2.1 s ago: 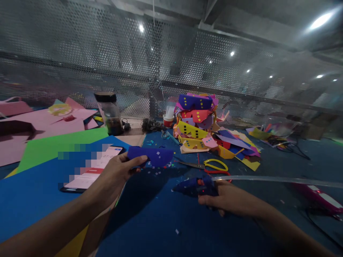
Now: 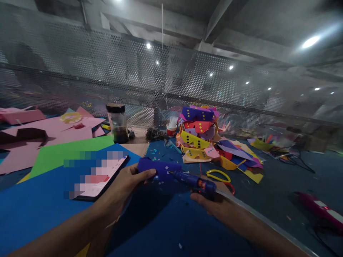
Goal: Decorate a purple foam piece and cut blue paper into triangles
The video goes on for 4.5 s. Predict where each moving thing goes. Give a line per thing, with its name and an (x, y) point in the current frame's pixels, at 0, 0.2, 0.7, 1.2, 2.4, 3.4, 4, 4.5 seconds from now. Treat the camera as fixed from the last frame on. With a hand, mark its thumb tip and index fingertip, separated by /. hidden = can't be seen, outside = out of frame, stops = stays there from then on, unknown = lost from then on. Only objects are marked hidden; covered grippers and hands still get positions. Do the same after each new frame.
right hand: (191, 193)/(193, 193) (192, 194)/(195, 195) (192, 195)/(194, 194) (193, 195)/(198, 199) (193, 194)/(197, 198) (192, 196)/(199, 200) (191, 197)/(196, 199) (192, 196)/(199, 200)

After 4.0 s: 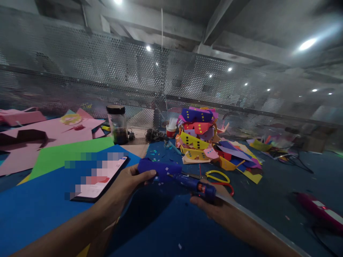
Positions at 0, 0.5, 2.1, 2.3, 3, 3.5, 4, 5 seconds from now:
blue hot glue gun: (195, 185) (195, 185) (195, 188) (195, 188) (195, 188) (195, 188) (198, 187) (208, 177)
right hand: (191, 198)/(195, 199) (192, 196)/(198, 201) (192, 199)/(196, 201) (192, 200)/(197, 202) (193, 199)/(199, 203) (193, 200)/(198, 201) (192, 198)/(201, 203) (198, 188)/(197, 190)

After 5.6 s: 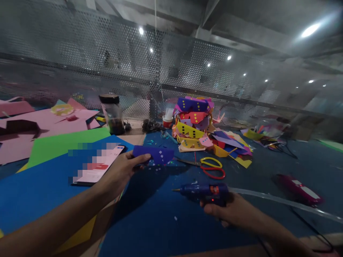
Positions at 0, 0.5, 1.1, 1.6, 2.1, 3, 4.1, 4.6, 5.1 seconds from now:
purple foam piece: (154, 155) (155, 155) (144, 145) (144, 145) (145, 146) (148, 148) stops
blue hot glue gun: (206, 192) (207, 215) (192, 169) (177, 167) (177, 167) (188, 164) stops
left hand: (152, 155)/(149, 155) (153, 156)/(149, 156) (142, 145)/(137, 146) (143, 146)/(138, 147) (145, 147)/(141, 148) (148, 149)/(144, 150) stops
right hand: (201, 207)/(201, 207) (211, 232)/(211, 228) (188, 179)/(191, 181) (177, 177)/(188, 185) (176, 176)/(187, 185) (181, 174)/(183, 177) stops

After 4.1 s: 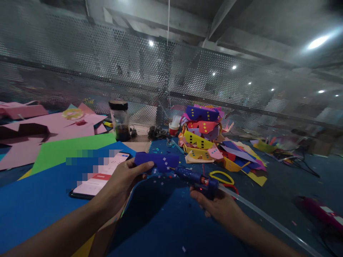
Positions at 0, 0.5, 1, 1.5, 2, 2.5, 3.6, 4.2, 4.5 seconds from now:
purple foam piece: (157, 161) (157, 161) (157, 161) (158, 162) (174, 182) (179, 183) (173, 172) (175, 172) (177, 172)
blue hot glue gun: (197, 181) (196, 181) (197, 181) (201, 180) (210, 168) (211, 167) (198, 188) (196, 190) (195, 191)
left hand: (157, 163)/(154, 161) (156, 164)/(154, 161) (157, 163)/(153, 161) (158, 164)/(155, 162) (171, 183)/(168, 179) (166, 172)/(161, 158) (160, 168)/(159, 163) (162, 171)/(161, 165) (162, 171)/(162, 166)
right hand: (190, 191)/(192, 191) (189, 191)/(192, 194) (189, 191)/(192, 193) (192, 189)/(193, 190) (195, 179)/(195, 176) (197, 179)/(197, 179) (191, 201)/(192, 200) stops

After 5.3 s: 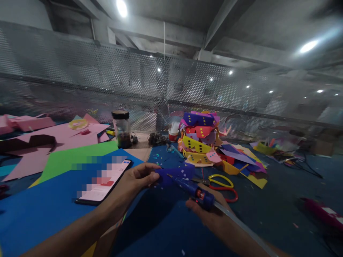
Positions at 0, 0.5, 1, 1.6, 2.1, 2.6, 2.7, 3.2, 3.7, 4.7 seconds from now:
purple foam piece: (174, 175) (176, 176) (176, 176) (175, 176) (176, 176) (175, 177) (176, 176) (175, 176) (172, 172) (162, 156)
left hand: (160, 174)/(160, 169) (161, 176)/(161, 171) (162, 177)/(161, 172) (162, 177)/(161, 171) (162, 177)/(160, 171) (162, 176)/(161, 171) (162, 176)/(161, 171) (160, 176)/(160, 171) (159, 172)/(157, 167) (149, 160)/(147, 157)

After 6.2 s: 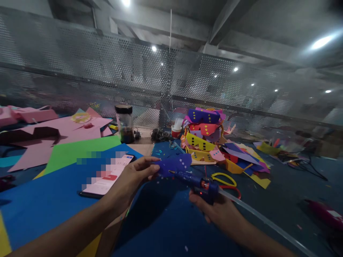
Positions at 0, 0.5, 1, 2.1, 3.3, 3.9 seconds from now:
purple foam piece: (173, 165) (178, 169) stops
left hand: (161, 166)/(159, 160) (164, 171)/(163, 165) stops

